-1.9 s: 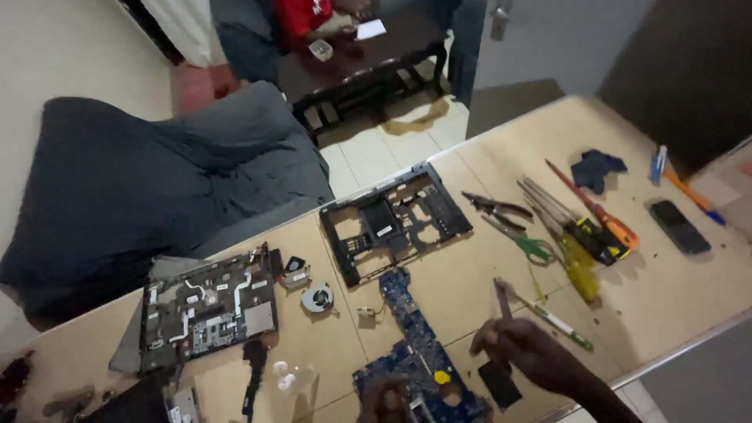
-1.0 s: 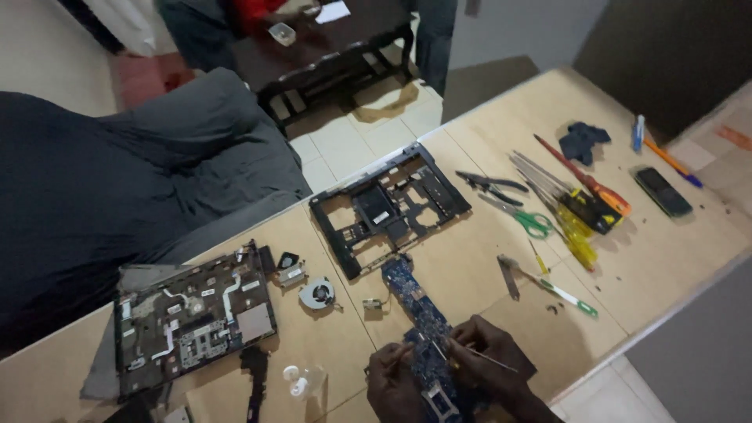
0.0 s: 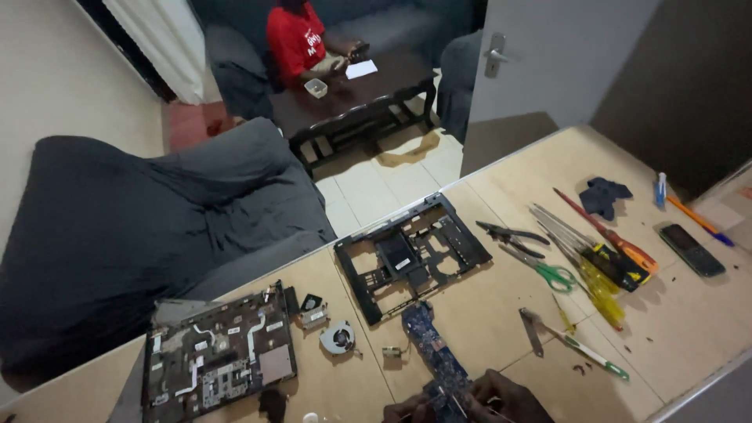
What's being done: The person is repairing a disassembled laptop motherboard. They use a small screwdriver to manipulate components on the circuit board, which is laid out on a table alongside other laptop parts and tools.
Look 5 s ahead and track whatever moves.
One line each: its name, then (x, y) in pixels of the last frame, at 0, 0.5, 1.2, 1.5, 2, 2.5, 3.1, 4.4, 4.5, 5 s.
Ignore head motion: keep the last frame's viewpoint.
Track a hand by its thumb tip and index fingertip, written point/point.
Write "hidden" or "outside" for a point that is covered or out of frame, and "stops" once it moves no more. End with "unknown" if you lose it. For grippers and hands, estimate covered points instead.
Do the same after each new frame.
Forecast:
thin metal precision screwdriver: (496, 415) (507, 410) (506, 415) (507, 416) (517, 416) (507, 415) (506, 418) (526, 415) stops
thin metal probe tool: (415, 411) (408, 413) (410, 415) (410, 416) outside outside outside (381, 402) (382, 405) (428, 419)
left hand: (423, 398)/(428, 396) (421, 400)/(421, 404) (421, 405)/(421, 406) (421, 406)/(421, 406) outside outside outside (380, 402)/(382, 400) (380, 402)/(382, 403) (435, 413)/(435, 413)
right hand: (464, 396)/(482, 403) (466, 397)/(472, 401) (469, 394)/(480, 402) (466, 397)/(478, 404) (472, 395)/(482, 402) (464, 393)/(474, 402) (462, 394)/(470, 403) (484, 394)/(496, 403) (484, 396)/(501, 406) (480, 395)/(495, 409)

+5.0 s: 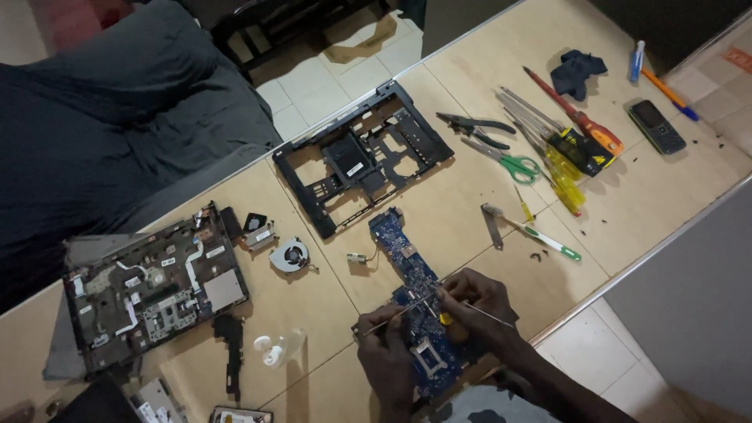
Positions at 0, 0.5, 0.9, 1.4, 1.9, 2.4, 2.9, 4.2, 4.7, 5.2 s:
thin metal precision screwdriver: (479, 310) (481, 314) (482, 313) (481, 311) (484, 309) (481, 305) (481, 307) (472, 300) stops
right hand: (438, 292)/(453, 303) (441, 298)/(458, 307) (442, 297)/(452, 304) (442, 299)/(455, 305) (441, 296)/(457, 306) (438, 292)/(447, 300) (436, 296)/(458, 304) (430, 295)/(444, 300) (428, 295)/(438, 299) (433, 294)/(453, 295)

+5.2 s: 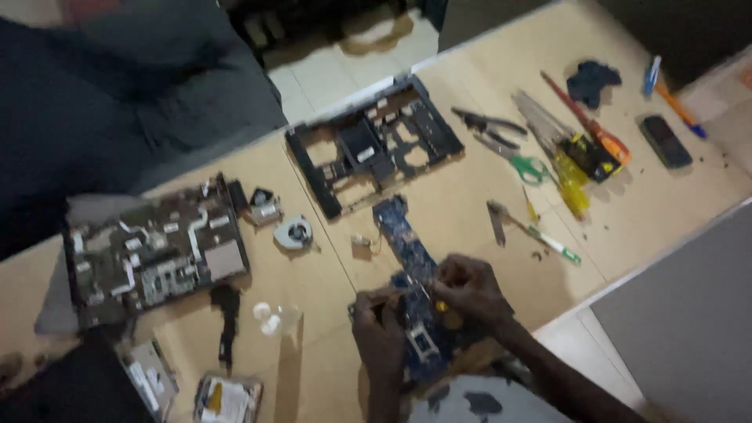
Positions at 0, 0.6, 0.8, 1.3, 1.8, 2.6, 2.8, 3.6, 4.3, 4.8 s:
thin metal precision screwdriver: (465, 289) (473, 291) (472, 289) (476, 291) (497, 293) (469, 250) (471, 255) (474, 258) (476, 264) (477, 267)
left hand: (390, 299)/(387, 301) (391, 296)/(392, 296) (391, 296)/(392, 296) (393, 296)/(392, 295) (381, 302)/(385, 302) (375, 291)/(382, 285) (376, 301)/(379, 295) (392, 299)/(385, 300) (393, 301)/(388, 299) (387, 302)/(382, 302)
right hand: (431, 284)/(451, 286) (432, 282)/(446, 289) (429, 281)/(443, 287) (432, 285)/(444, 289) (455, 277)/(460, 282) (453, 254)/(450, 253) (451, 265)/(452, 263) (450, 273)/(455, 272) (448, 276)/(458, 275) (446, 282)/(456, 282)

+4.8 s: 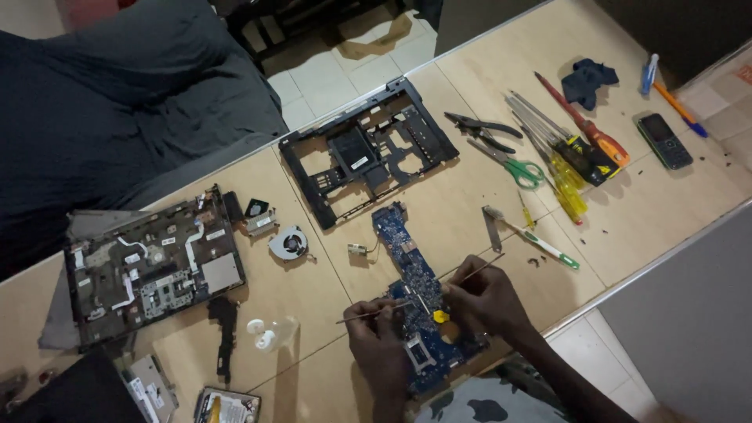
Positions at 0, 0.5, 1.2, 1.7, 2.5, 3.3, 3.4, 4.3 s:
thin metal precision screwdriver: (472, 273) (473, 296) (475, 305) (477, 310) (480, 312) (473, 291) stops
thin metal probe tool: (372, 314) (371, 313) (381, 320) (382, 321) (385, 323) (382, 319) stops
left hand: (383, 310)/(378, 310) (385, 305)/(383, 306) (392, 309)/(390, 311) (395, 313)/(393, 313) (393, 319)/(400, 314) (403, 312)/(399, 308) stops
right hand: (441, 288)/(451, 288) (435, 297)/(449, 300) (433, 302)/(449, 305) (434, 306)/(446, 309) (437, 312)/(453, 314) (430, 297)/(456, 307) (431, 297)/(455, 306) (437, 300)/(452, 301)

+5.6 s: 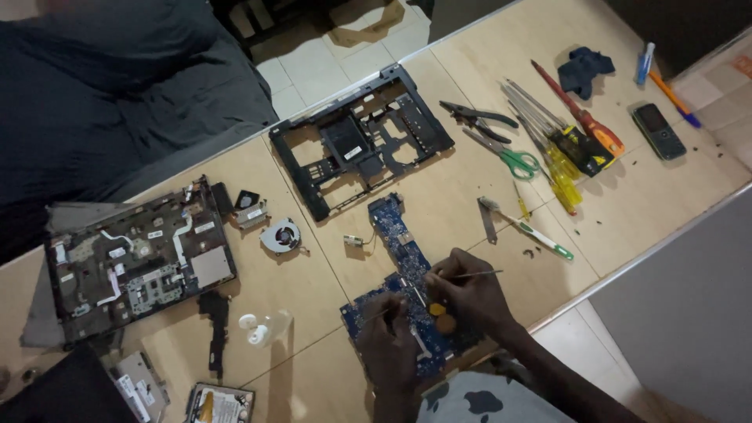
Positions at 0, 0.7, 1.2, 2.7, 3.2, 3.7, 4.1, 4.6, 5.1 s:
thin metal precision screwdriver: (468, 275) (467, 283) (478, 290) (459, 330) (461, 327) (459, 329) (465, 334) (474, 320) (470, 315)
right hand: (425, 279)/(442, 283) (425, 284)/(434, 284) (434, 293)/(448, 298) (430, 304)/(442, 309) (425, 303)/(438, 306) (424, 302)/(442, 308) (426, 310)/(439, 316) (429, 299)/(436, 307) (425, 301)/(433, 306)

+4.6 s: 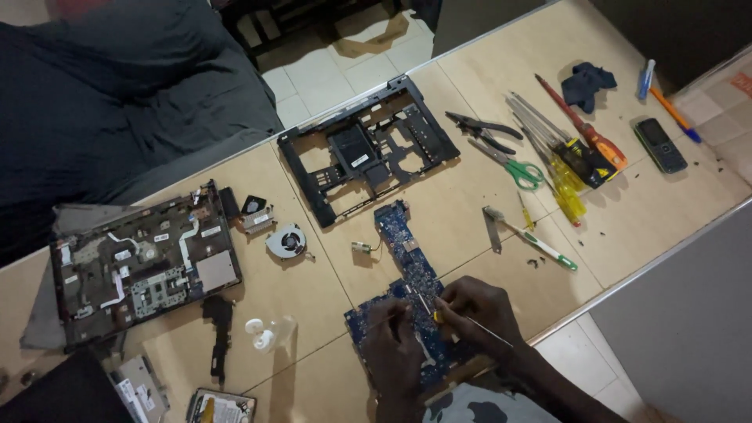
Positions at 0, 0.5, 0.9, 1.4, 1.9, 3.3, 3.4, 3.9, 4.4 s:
thin metal precision screwdriver: (481, 327) (477, 321) (481, 317) (478, 290) (480, 289) (486, 297) (487, 296) (491, 298) (488, 303)
right hand: (435, 304)/(443, 313) (432, 307)/(440, 312) (434, 303)/(446, 312) (439, 297)/(448, 294) (439, 293)/(452, 291) (440, 294)/(459, 296) (439, 292)/(454, 294) (442, 295)/(461, 299) (439, 299)/(451, 301)

